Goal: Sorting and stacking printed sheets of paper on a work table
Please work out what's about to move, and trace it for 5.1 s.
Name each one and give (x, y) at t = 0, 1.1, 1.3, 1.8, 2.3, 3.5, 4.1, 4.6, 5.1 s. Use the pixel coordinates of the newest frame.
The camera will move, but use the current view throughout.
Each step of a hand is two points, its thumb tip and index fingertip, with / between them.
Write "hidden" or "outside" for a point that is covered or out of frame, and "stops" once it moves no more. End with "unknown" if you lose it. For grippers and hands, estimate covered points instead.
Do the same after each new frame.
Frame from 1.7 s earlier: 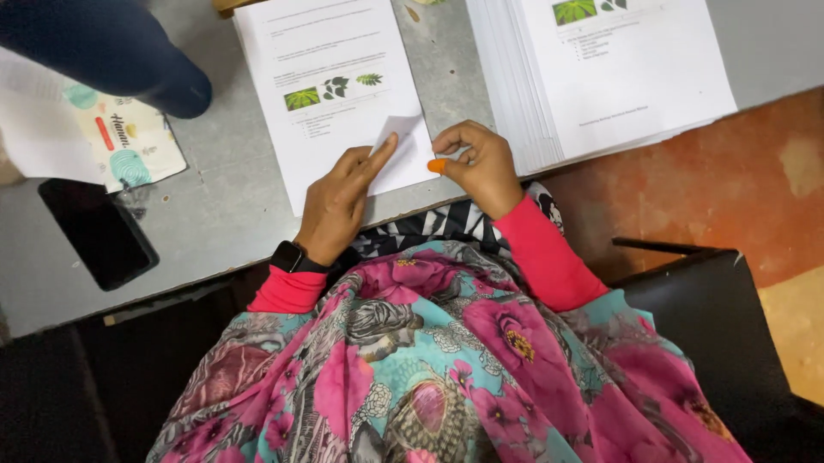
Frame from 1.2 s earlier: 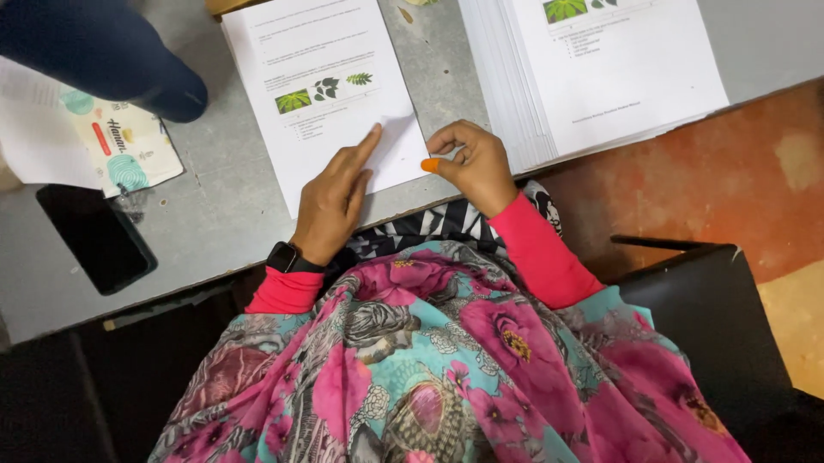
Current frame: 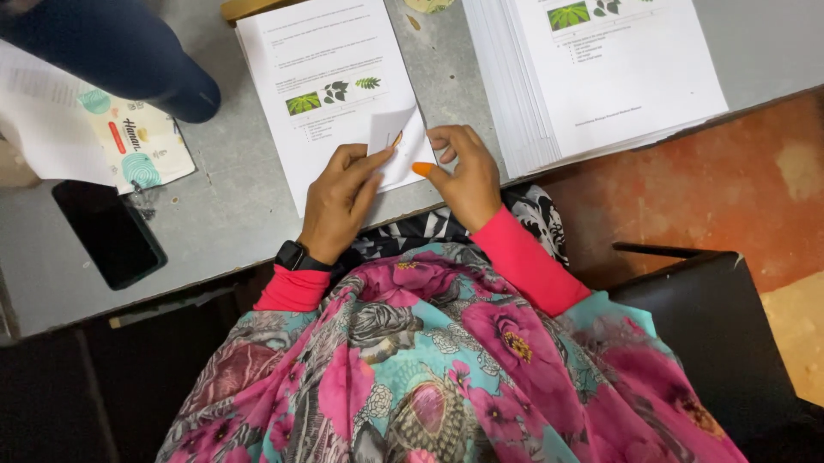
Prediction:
bundle of printed sheets: (337, 98) (354, 97) (347, 85) (324, 116) (321, 144) outside outside outside outside
left hand: (377, 177)/(391, 152) (379, 166)/(325, 93) (234, 61)/outside (236, 136)/(198, 107) (206, 128)/(181, 103) (505, 23)/outside (531, 30)/outside (531, 32)/outside (539, 45)/outside
right hand: (424, 166)/(430, 138) (415, 148)/(422, 128) (456, 126)/(458, 122) (436, 115)/(445, 89) (488, 138)/(505, 75) (719, 38)/(725, 23) (710, 45)/(720, 33) (706, 50)/(718, 28) (691, 60)/(701, 53)

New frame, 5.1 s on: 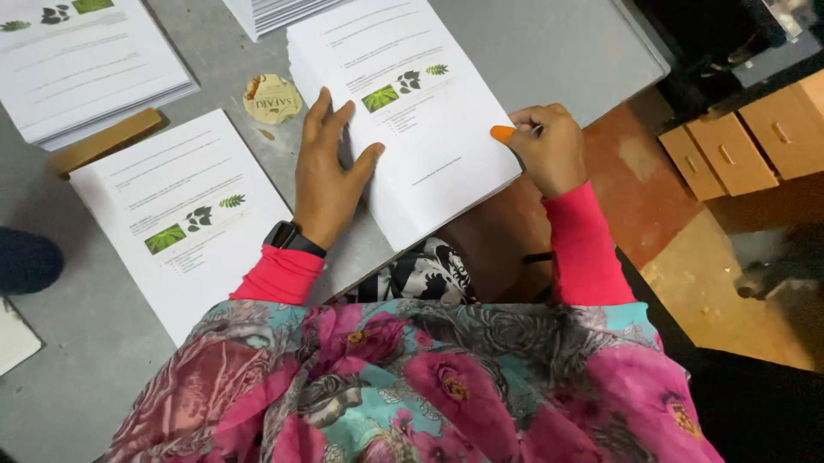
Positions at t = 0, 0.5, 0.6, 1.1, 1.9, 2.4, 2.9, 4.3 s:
bundle of printed sheets: (412, 90) (424, 140) stops
bundle of printed sheets: (193, 221) (193, 221) (193, 221) (193, 221) (174, 242) (178, 239) stops
left hand: (376, 148)/(350, 105) (348, 166)/(315, 116) (312, 204)/(305, 172) (285, 313)/(254, 291) (254, 291)/(236, 245) (284, 305)/(260, 257) (288, 307)/(267, 259) (255, 293)/(269, 265)
right hand: (497, 133)/(503, 127) (502, 129)/(518, 106) (462, 170)/(471, 159) (316, 264)/(295, 238) (309, 257)/(298, 234) (310, 257)/(296, 236) (313, 253)/(303, 239) (315, 250)/(305, 242)

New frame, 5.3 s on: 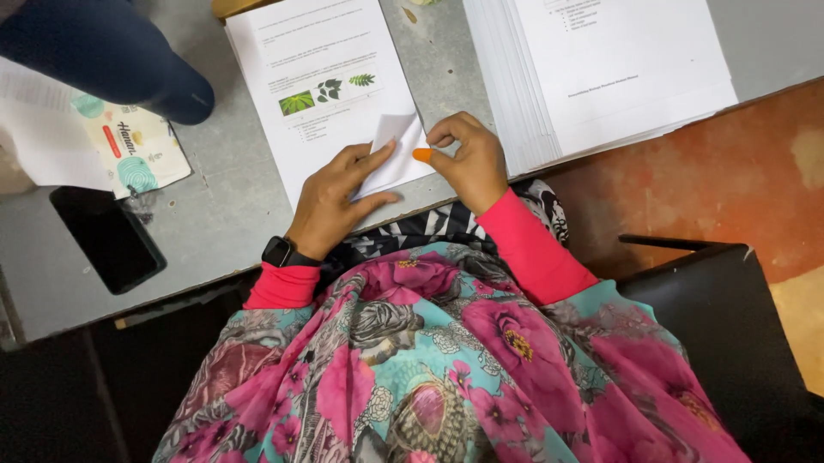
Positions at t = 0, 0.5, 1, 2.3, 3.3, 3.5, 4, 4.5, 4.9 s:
bundle of printed sheets: (330, 95) (327, 91) (334, 90) (319, 121) outside outside outside outside outside
left hand: (392, 196)/(395, 145) (370, 173)/(373, 133) (389, 173)/(316, 90) (246, 148)/(208, 122) (544, 45)/outside (570, 106)/(584, 52) (575, 126)/(584, 81) (577, 127)/(576, 86) (576, 129)/(577, 87)
right hand: (433, 153)/(428, 142) (451, 146)/(445, 126) (396, 148)/(408, 119) (429, 136)/(440, 119) (769, 35)/(780, 15) (758, 35)/(767, 16) (741, 37)/(753, 18) (733, 44)/(744, 25) (733, 44)/(741, 30)

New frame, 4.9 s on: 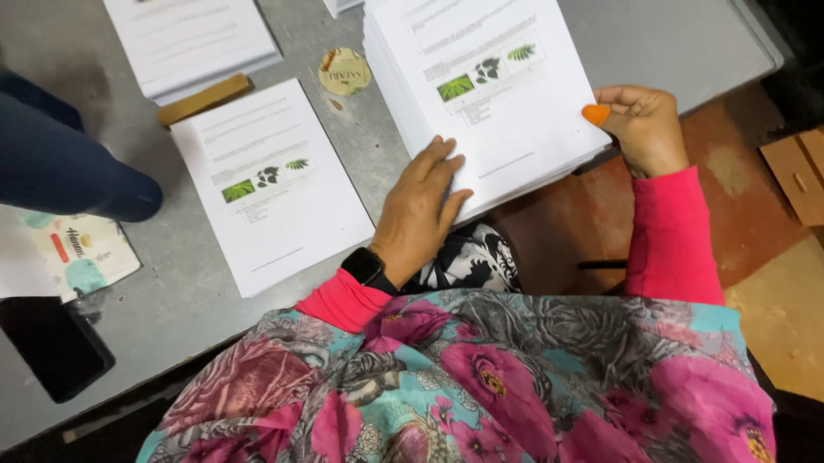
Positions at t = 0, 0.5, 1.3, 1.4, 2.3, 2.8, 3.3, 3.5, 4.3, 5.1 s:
bundle of printed sheets: (489, 75) (496, 82) (499, 84) (497, 84) (453, 117) stops
left hand: (467, 190)/(461, 158) (473, 194)/(468, 162) (472, 193)/(469, 162) (472, 193)/(469, 164) (331, 277)/(301, 258) (289, 254)/(305, 249) (302, 255)/(317, 232) (297, 248)/(295, 211) (299, 252)/(305, 218) (318, 263)/(316, 228)
right hand: (584, 109)/(587, 99) (591, 115)/(592, 95) (586, 125)/(586, 109) (583, 127)/(585, 110) (359, 237)/(343, 200) (360, 234)/(347, 207) (358, 229)/(350, 207) (364, 232)/(351, 208) (366, 228)/(351, 207) (360, 223)/(354, 212)

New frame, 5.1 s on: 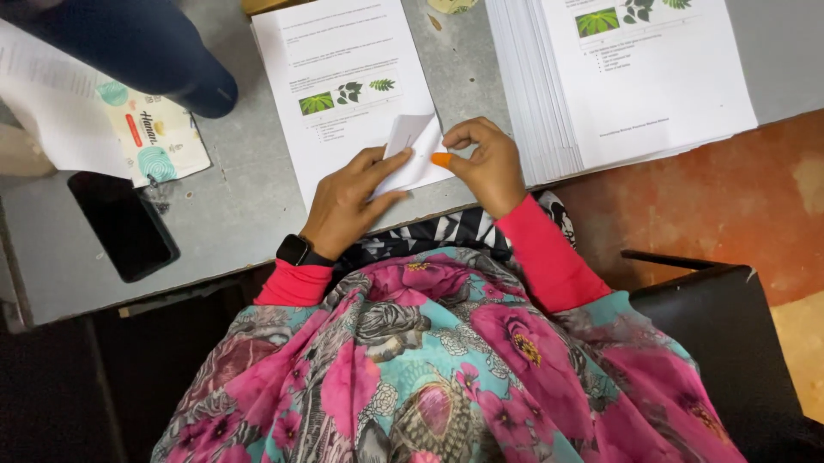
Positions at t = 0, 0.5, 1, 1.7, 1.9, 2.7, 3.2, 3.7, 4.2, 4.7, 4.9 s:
bundle of printed sheets: (350, 96) (350, 97) (374, 89) (376, 100) (373, 91) (357, 160) (586, 10) outside outside outside outside
left hand: (404, 192)/(412, 153) (398, 185)/(410, 142) (433, 193)/(384, 101) (281, 106)/(247, 71) (277, 111)/(231, 69) (257, 121)/(241, 82) outside (538, 72)/(555, 40) (541, 41)/outside (558, 46)/outside (557, 46)/outside
right hand: (449, 158)/(445, 144) (451, 159)/(448, 144) (419, 146)/(420, 123) (469, 105)/(509, 74) (466, 104)/(504, 84) (548, 204)/(547, 172) (775, 105)/(790, 77) outside (770, 63)/(772, 51) (750, 57)/(750, 49) (747, 55)/(745, 48)

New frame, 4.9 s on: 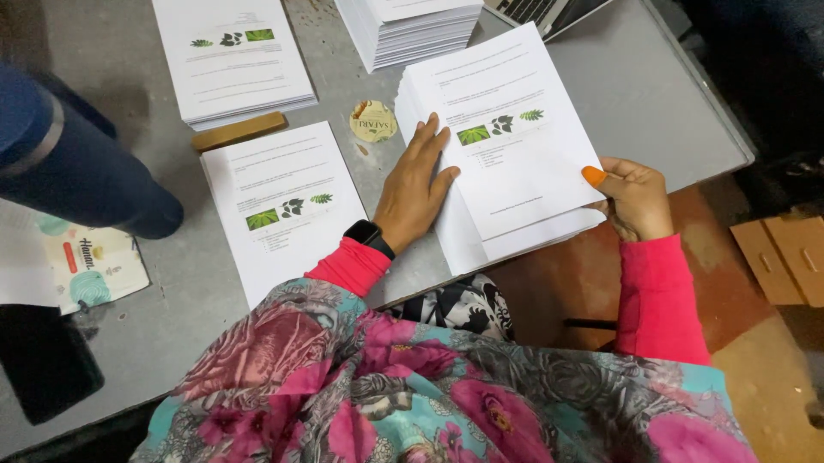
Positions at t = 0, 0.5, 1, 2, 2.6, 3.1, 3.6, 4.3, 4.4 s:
bundle of printed sheets: (503, 127) (502, 129) (505, 135) (504, 167) stops
left hand: (454, 169)/(445, 129) (454, 171)/(446, 132) (457, 176)/(449, 132) (469, 194)/(451, 139) (374, 235)/(377, 217) (349, 294)/(326, 288) (330, 285)/(332, 264) (344, 293)/(349, 260) (338, 289)/(342, 255)
right hand: (586, 169)/(585, 164) (584, 172)/(584, 165) (583, 172)/(586, 159) (604, 169)/(598, 184) (421, 300)/(407, 284) (380, 268)/(380, 253) stops

